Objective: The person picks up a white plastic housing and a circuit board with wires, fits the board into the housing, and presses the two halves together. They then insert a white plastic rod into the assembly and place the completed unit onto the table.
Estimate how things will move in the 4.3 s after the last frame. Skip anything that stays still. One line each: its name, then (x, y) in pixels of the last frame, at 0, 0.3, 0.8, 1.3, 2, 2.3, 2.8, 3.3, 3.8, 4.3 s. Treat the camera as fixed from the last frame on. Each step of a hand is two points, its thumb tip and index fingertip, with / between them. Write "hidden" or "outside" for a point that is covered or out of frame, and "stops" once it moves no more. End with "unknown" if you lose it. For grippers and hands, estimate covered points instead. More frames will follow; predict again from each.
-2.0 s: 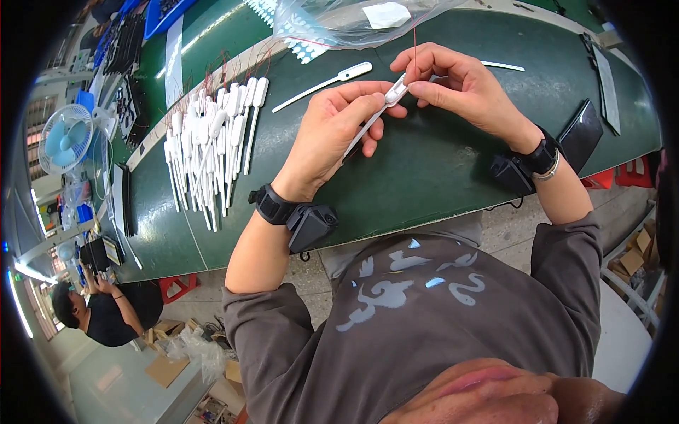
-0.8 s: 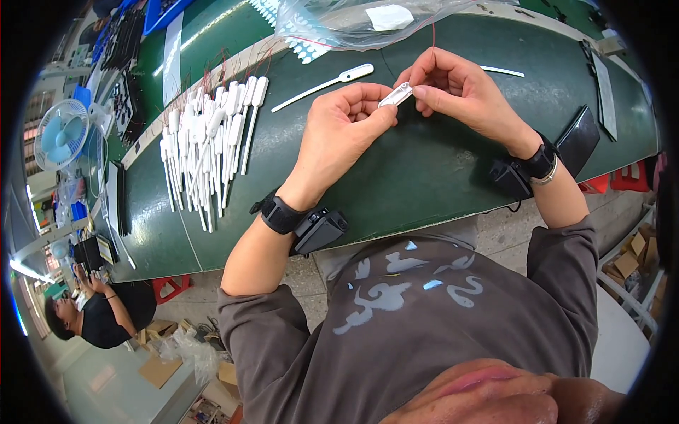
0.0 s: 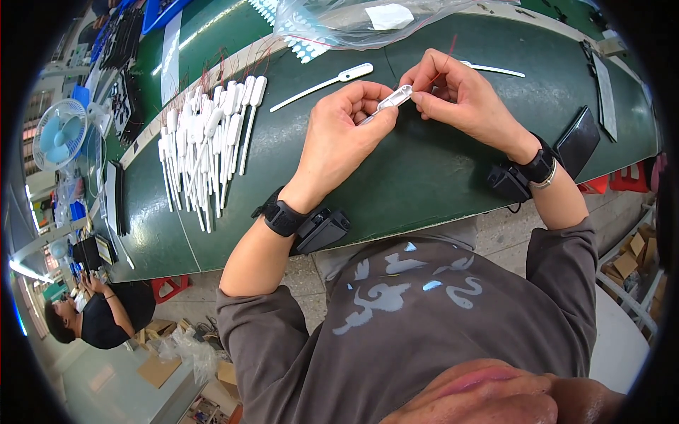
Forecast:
white plastic housing half with wires: (392, 101) (387, 106) (386, 107) (388, 107) (379, 106) (378, 106) (379, 107) (383, 114) (392, 137) (405, 161)
left hand: (394, 109)/(390, 104) (399, 111)/(390, 110) (397, 112)/(389, 115) (400, 113)/(396, 115) (395, 105)/(388, 116) (395, 105)/(388, 114) (396, 107)/(389, 115) (399, 115)/(389, 116) (323, 72)/(316, 70) (366, 118)/(355, 118)
right hand: (418, 100)/(424, 95) (414, 104)/(420, 99) (415, 99)/(410, 93) (416, 98)/(412, 95) (450, 65)/(443, 37) (415, 94)/(404, 85) (412, 100)/(407, 96) (412, 108)/(411, 102) (430, 107)/(431, 106) (440, 128)/(439, 123)

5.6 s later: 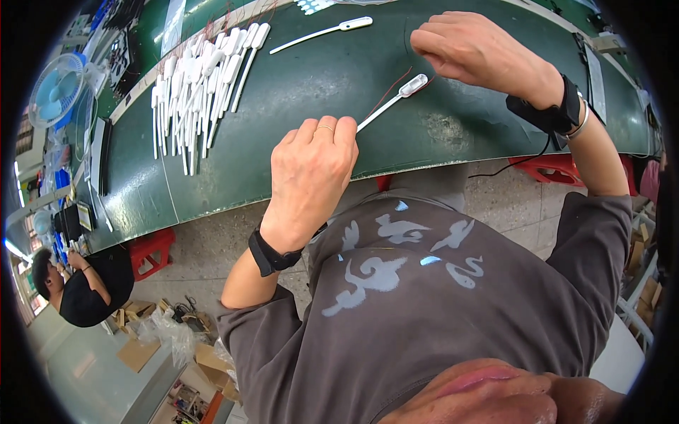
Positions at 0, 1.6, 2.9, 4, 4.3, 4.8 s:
white plastic housing half with wires: (395, 99) (396, 99) (404, 89) (406, 90) (406, 91) (395, 81)
left hand: (341, 137)/(339, 141) (342, 145)/(344, 136) (388, 119)/(395, 99) (387, 119)/(395, 100) (388, 115)/(394, 98) (385, 94)/(386, 78)
right hand: (437, 58)/(432, 51) (437, 53)/(439, 43) (453, 71)/(449, 58) (434, 81)/(433, 73) (430, 86)/(423, 73) (422, 80)/(413, 65)

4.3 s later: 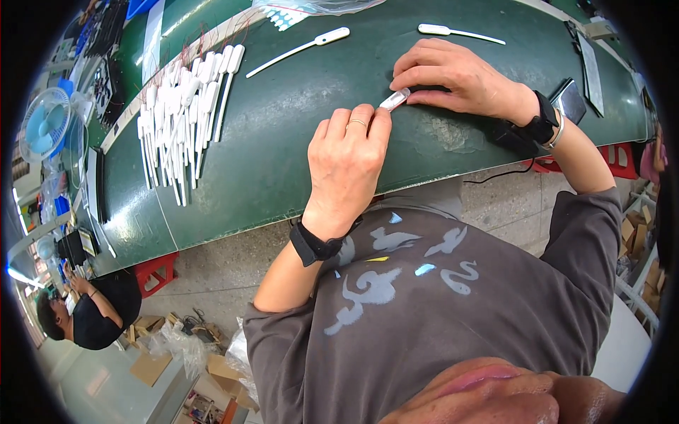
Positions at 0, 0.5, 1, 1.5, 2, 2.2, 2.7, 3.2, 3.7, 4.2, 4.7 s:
white plastic housing half with wires: (389, 104) (376, 96) (357, 82) (364, 76) stops
left hand: (373, 130)/(378, 113) (367, 111)/(366, 94) (368, 66)/(375, 69) (366, 76)/(374, 68) (363, 76)/(369, 66) (364, 75)/(368, 70) (365, 78)/(366, 76) (365, 73)/(361, 74) (365, 71)/(361, 72) (362, 73)/(357, 76) (364, 76)/(360, 79)
right hand: (415, 96)/(407, 83) (405, 91)/(395, 76) (381, 77)/(368, 64) (381, 78)/(367, 65) (386, 66)/(381, 58) (382, 65)/(381, 58) (382, 71)/(383, 64) (377, 71)/(384, 66) (375, 70)/(383, 67) (378, 69)/(378, 64) (379, 65)/(377, 59)

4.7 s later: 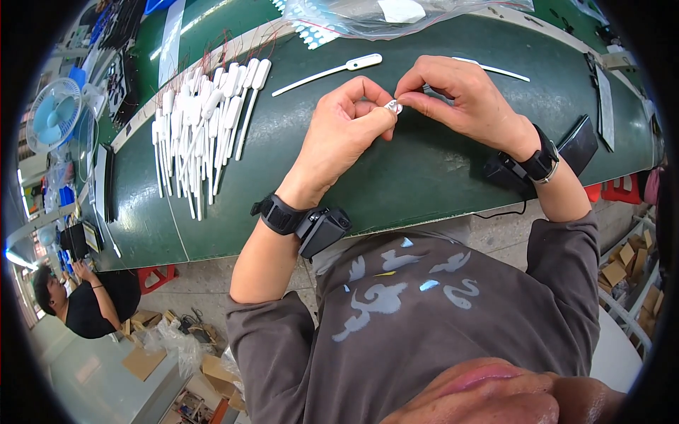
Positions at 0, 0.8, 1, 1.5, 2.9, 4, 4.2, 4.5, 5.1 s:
white plastic housing half with wires: (392, 107) (389, 101) (389, 100) (393, 102) (392, 102) (371, 98) (369, 45) (359, 27) (384, 25)
white plastic housing cover half: (332, 70) (332, 70) (332, 70) (332, 70) (332, 70) (332, 70) (359, 62) (387, 76) (397, 69)
left hand: (396, 110)/(389, 110) (394, 104)/(386, 108) (395, 104)/(387, 106) (397, 106)/(389, 110) (393, 102)/(384, 106) (344, 69)/(337, 52) (357, 69)/(350, 53) (382, 86)/(376, 69) (378, 96)/(383, 65)
right hand: (410, 100)/(409, 93) (411, 100)/(408, 95) (411, 99)/(409, 93) (412, 99)/(407, 93) (409, 106)/(403, 100) (429, 75)/(425, 80) (443, 41)/(432, 50) (434, 31)/(418, 39) (438, 38)/(426, 46)

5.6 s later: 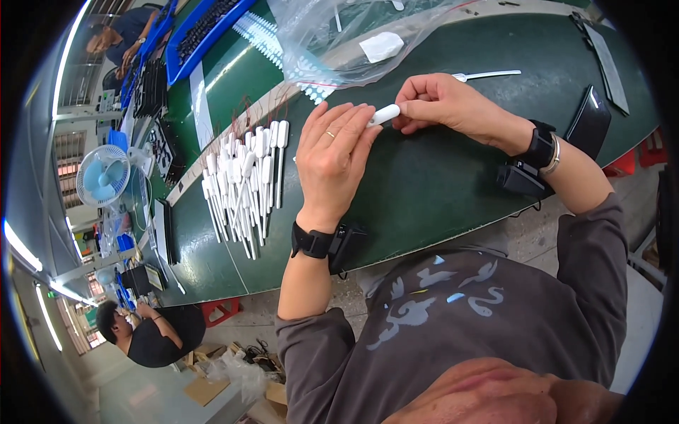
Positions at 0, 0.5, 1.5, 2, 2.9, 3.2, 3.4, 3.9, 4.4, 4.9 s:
white plastic housing half with wires: (382, 119) (376, 121) (381, 121) (388, 123) (391, 128) (365, 123) (379, 131) (391, 138) (407, 152) (400, 128)
white plastic housing cover half: (382, 114) (376, 117) (381, 116) (387, 117) (391, 123) (359, 123) (375, 127) (389, 132) (406, 147) (398, 123)
left hand: (373, 127)/(370, 110) (371, 134)/(366, 116) (364, 132)/(364, 112) (374, 135)/(372, 115) (381, 136)/(381, 119) (370, 136)/(380, 120) (371, 134)/(397, 127) (392, 147)/(382, 128) (402, 157)/(394, 142) (389, 140)/(376, 128)
right hand: (399, 105)/(400, 113) (397, 104)/(397, 113) (396, 112)/(394, 113) (405, 127)/(400, 112) (408, 130)/(401, 116) (428, 46)/(406, 41) (403, 109)/(381, 99) (408, 140)/(394, 123) (414, 159)/(403, 140) (417, 126)/(404, 110)

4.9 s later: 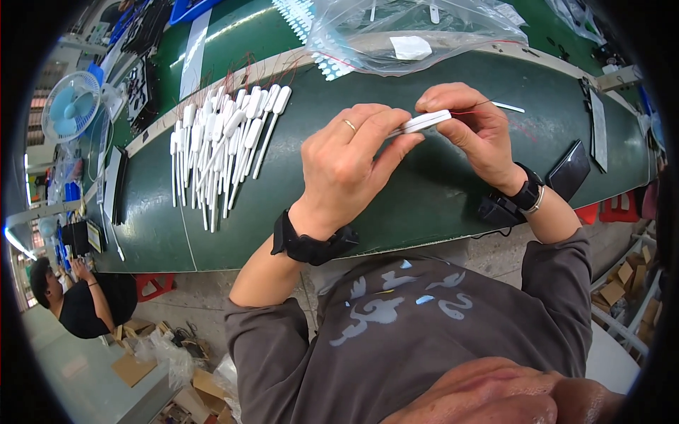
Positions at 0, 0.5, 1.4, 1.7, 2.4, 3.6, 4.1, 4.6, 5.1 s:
white plastic housing half with wires: (422, 125) (432, 134) (428, 139) (429, 138) (426, 144) (423, 127) (468, 97) (449, 87) (430, 94)
white plastic housing cover half: (421, 120) (431, 129) (427, 135) (428, 135) (425, 140) (423, 123) (467, 95) (448, 87) (429, 93)
left hand: (406, 134)/(400, 118) (415, 145)/(408, 131) (406, 138)/(412, 120) (404, 141)/(411, 131) (379, 119)/(396, 140) (399, 130)/(400, 115) (372, 110)/(374, 98) (411, 126)/(420, 133) (407, 126)/(420, 141)
right hand: (440, 128)/(431, 109) (439, 142)/(432, 121) (424, 157)/(413, 139) (426, 156)/(414, 138) (421, 157)/(414, 145) (420, 137)/(415, 120) (477, 73)/(454, 70) (484, 52)/(460, 51) (475, 61)/(453, 61)

